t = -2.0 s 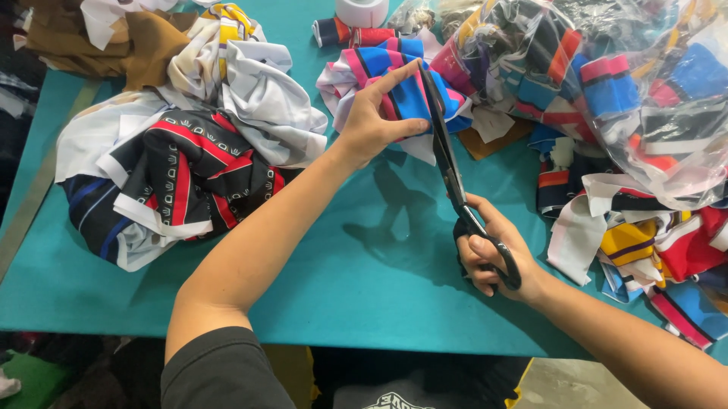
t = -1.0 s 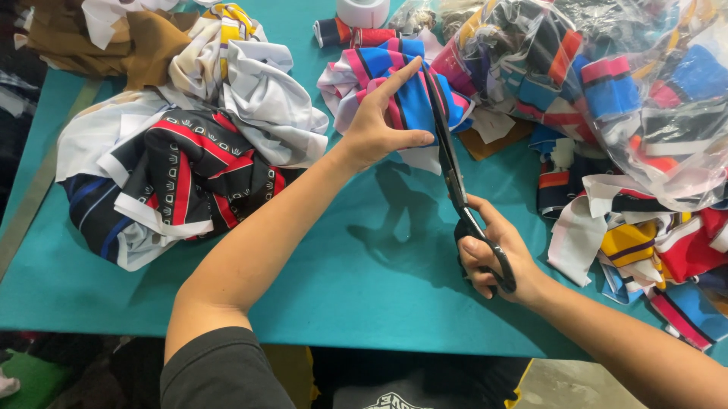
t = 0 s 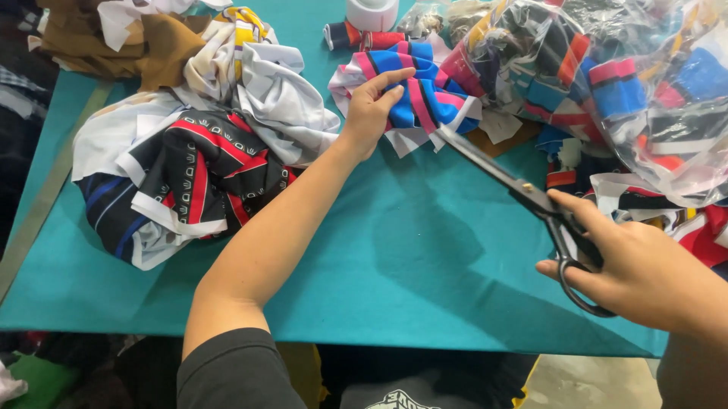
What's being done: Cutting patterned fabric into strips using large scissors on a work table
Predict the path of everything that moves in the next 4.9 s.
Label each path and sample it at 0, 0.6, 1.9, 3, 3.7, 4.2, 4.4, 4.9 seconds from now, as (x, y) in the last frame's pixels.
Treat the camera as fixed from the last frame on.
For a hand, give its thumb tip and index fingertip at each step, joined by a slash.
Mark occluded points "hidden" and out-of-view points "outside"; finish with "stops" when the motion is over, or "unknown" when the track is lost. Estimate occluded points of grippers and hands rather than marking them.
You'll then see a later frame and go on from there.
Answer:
large black scissors: (528, 195) (493, 101) (519, 112) (492, 117) (517, 103) (535, 112) (509, 120) (504, 106)
blue and pink striped fabric: (409, 93) (410, 100) (432, 120) (425, 115) (425, 115) (425, 113) stops
left hand: (399, 88)/(415, 70) (434, 147)/(458, 98) (427, 133)/(457, 101) (453, 162)/(473, 125) (441, 161)/(473, 134) (448, 157)/(472, 125) (435, 149)/(466, 113) (455, 155)/(464, 137)
right hand: (544, 270)/(551, 194) (463, 162)/(504, 117) (504, 177)/(531, 122) (492, 170)/(515, 122) (487, 161)/(532, 110) (489, 177)/(542, 117) (476, 185)/(517, 124) (479, 169)/(521, 112)

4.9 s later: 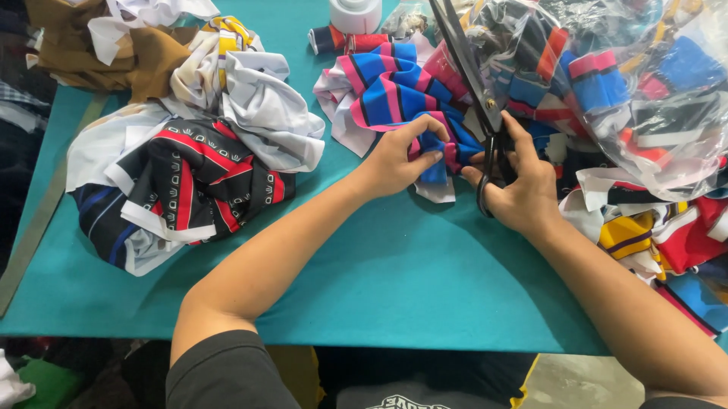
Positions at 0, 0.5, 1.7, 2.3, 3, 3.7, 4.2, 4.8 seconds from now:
large black scissors: (486, 105) (495, 103) (486, 111) (489, 93) (508, 197) (499, 221) (497, 210) (489, 217)
left hand: (440, 155)/(448, 137) (438, 151)/(453, 144) (431, 154)/(451, 147) (438, 150)/(452, 147) (427, 129)/(429, 103) (427, 131)/(426, 94) stops
right hand: (464, 168)/(503, 110) (470, 165)/(513, 105) (467, 190)/(487, 127) (465, 162)/(479, 98) (552, 244)/(500, 206) (559, 270)/(498, 232) (560, 259)/(491, 225) (550, 265)/(486, 233)

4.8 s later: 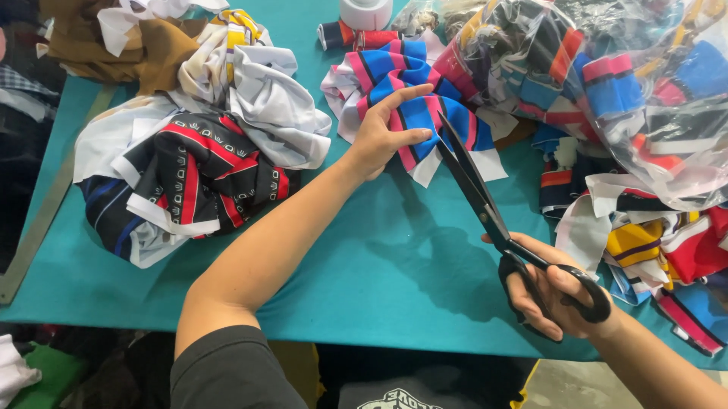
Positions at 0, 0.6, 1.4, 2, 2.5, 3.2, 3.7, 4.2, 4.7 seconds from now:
large black scissors: (491, 222) (454, 183) (452, 186) (451, 188) (452, 188) (523, 221) (510, 113) (477, 125) (541, 104)
blue and pink striped fabric: (413, 108) (413, 109) (413, 109) (413, 109) (414, 109) (411, 111) (410, 112) (416, 117) (427, 121)
left hand: (434, 134)/(431, 90) (436, 136)/(409, 72) (433, 138)/(405, 70) (436, 139)/(407, 69) (437, 145)/(409, 73) (397, 103)/(416, 82) (417, 121)/(429, 111) (415, 120)/(431, 105) (433, 144)/(456, 118)
right hand: (552, 272)/(488, 237) (477, 227)/(446, 206) (465, 230)/(444, 208) (451, 236)/(443, 209) (455, 234)/(444, 209) (545, 294)/(545, 224) (489, 192)/(519, 121) (491, 187)/(498, 135) (505, 164)/(550, 111)

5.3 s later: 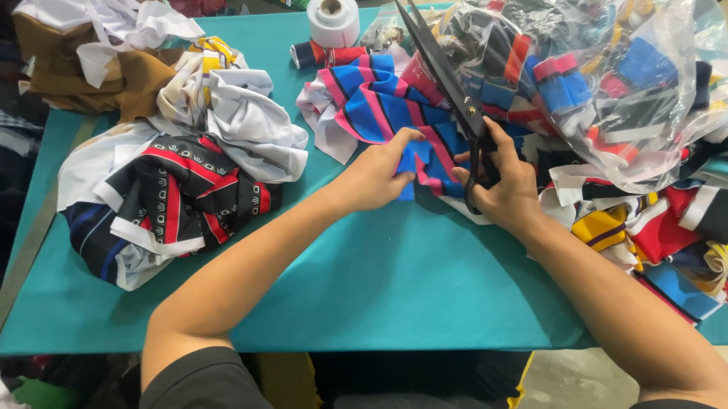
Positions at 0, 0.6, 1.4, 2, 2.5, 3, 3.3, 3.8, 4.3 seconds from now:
blue and pink striped fabric: (396, 127) (392, 139) (398, 145) (402, 140) (402, 142) (395, 138) stops
left hand: (410, 179)/(422, 140) (404, 180)/(417, 174) (397, 107)/(390, 74) (400, 65)/(392, 79) (386, 90)/(361, 94) (398, 155)/(384, 157) (403, 170)/(398, 122) (416, 178)/(439, 154) (406, 160)/(423, 137)

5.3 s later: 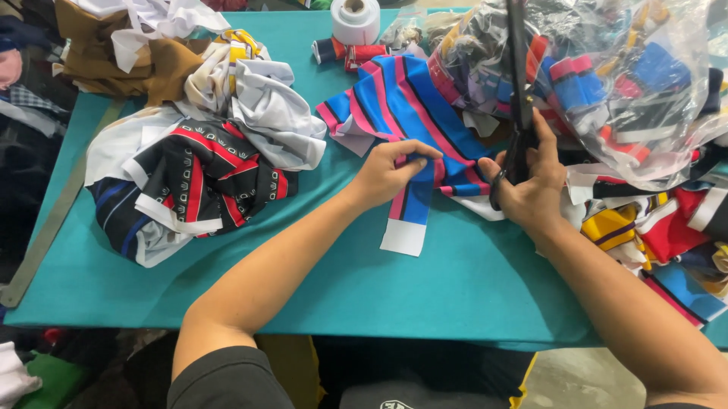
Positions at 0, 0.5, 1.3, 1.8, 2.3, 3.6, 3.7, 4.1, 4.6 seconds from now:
large black scissors: (523, 105) (486, 151) (477, 238) (454, 216) (446, 213) (521, 187) (509, 150) (470, 107) (464, 117)
left hand: (424, 161)/(443, 152) (415, 152)/(422, 123) (417, 156)/(419, 116) (420, 165)/(419, 109) (424, 165)/(412, 101) (411, 150)/(419, 118) (412, 155)/(422, 126) (415, 152)/(418, 122) (413, 148)/(416, 119)
right hand: (480, 158)/(530, 109) (503, 181)/(480, 166) (515, 285)/(474, 259) (476, 262)/(447, 244) (456, 257)/(441, 242) (517, 263)/(525, 193) (498, 227)/(511, 158) (465, 167)/(491, 116) (478, 176)/(486, 126)

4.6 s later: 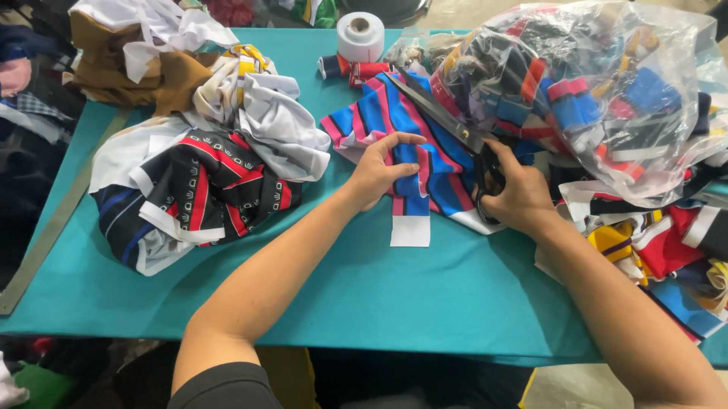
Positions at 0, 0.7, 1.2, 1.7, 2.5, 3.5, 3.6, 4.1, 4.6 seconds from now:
large black scissors: (465, 135) (474, 134) (473, 147) (467, 143) (486, 134) (485, 125) (483, 124) (499, 126) (494, 127)
left hand: (416, 164)/(419, 136) (415, 164)/(418, 139) (418, 168)/(426, 144) (421, 180)/(426, 126) (424, 181)/(434, 144) (411, 269)/(434, 240) (407, 264)/(426, 245) (418, 181)/(402, 169) (413, 150)/(395, 131)
right hand: (478, 192)/(486, 145) (480, 186)/(497, 141) (493, 204)/(496, 149) (468, 192)/(491, 134) (475, 180)/(499, 142) (476, 175)/(500, 139) (474, 177)/(498, 140) (478, 175)/(510, 141) (479, 176)/(507, 140)

